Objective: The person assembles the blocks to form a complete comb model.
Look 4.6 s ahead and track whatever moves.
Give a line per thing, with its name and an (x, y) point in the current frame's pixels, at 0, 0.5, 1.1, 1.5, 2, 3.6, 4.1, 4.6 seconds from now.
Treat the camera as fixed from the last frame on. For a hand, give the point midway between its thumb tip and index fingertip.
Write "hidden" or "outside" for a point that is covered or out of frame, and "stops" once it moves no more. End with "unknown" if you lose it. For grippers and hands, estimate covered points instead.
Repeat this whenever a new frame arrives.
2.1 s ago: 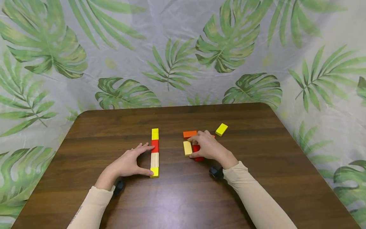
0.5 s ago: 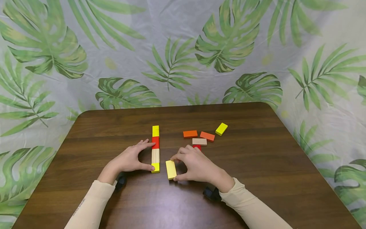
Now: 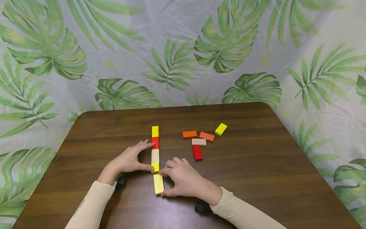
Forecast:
right hand: (165, 184) (162, 184) (161, 183) (162, 183) (162, 183) (197, 148) (205, 146) (205, 148)

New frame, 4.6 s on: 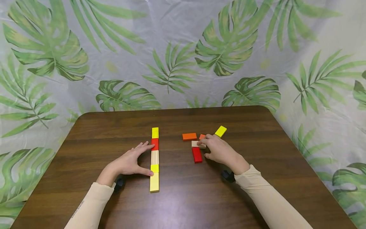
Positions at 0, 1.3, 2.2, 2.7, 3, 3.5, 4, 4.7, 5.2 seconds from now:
plain wooden block: (198, 144) (200, 146) (199, 146) (201, 149) (201, 150) (200, 150) (185, 162) (161, 196) (156, 201)
right hand: (205, 150) (206, 149) (205, 147) (205, 149) (206, 149) (206, 151) (191, 164) (169, 194) (163, 202)

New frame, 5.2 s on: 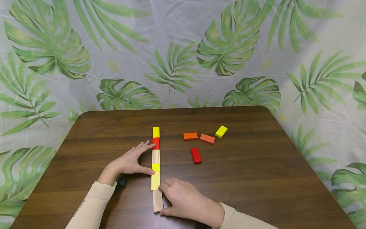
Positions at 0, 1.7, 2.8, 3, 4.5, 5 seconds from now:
right hand: (165, 201) (163, 200) (162, 197) (166, 189) (204, 157) (204, 152)

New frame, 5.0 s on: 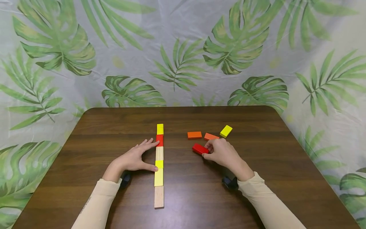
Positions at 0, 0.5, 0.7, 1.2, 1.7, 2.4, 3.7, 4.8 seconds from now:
red block: (201, 150) (190, 136) (185, 133) (178, 130) (175, 127) (171, 125) stops
right hand: (208, 152) (197, 138) (192, 134) (185, 130) (181, 127) (177, 125) (188, 128) (202, 134)

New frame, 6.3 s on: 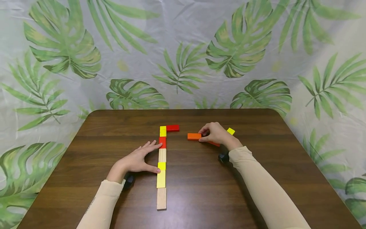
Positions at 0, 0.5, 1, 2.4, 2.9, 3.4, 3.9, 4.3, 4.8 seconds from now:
bright orange block: (194, 136) (185, 136) (177, 137) (173, 137) stops
right hand: (202, 137) (193, 137) (186, 138) (181, 138) (183, 138) (190, 138) (201, 135) (209, 136) (218, 140)

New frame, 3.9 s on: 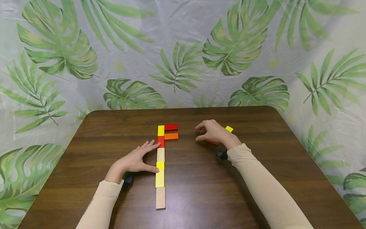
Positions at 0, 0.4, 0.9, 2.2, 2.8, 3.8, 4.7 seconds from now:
salmon orange block: (213, 141) (213, 141) (213, 138) (205, 138) (193, 140) (176, 146) (172, 146)
right hand: (199, 134) (207, 135) (216, 139) (213, 140) (201, 142) (184, 146) (181, 146)

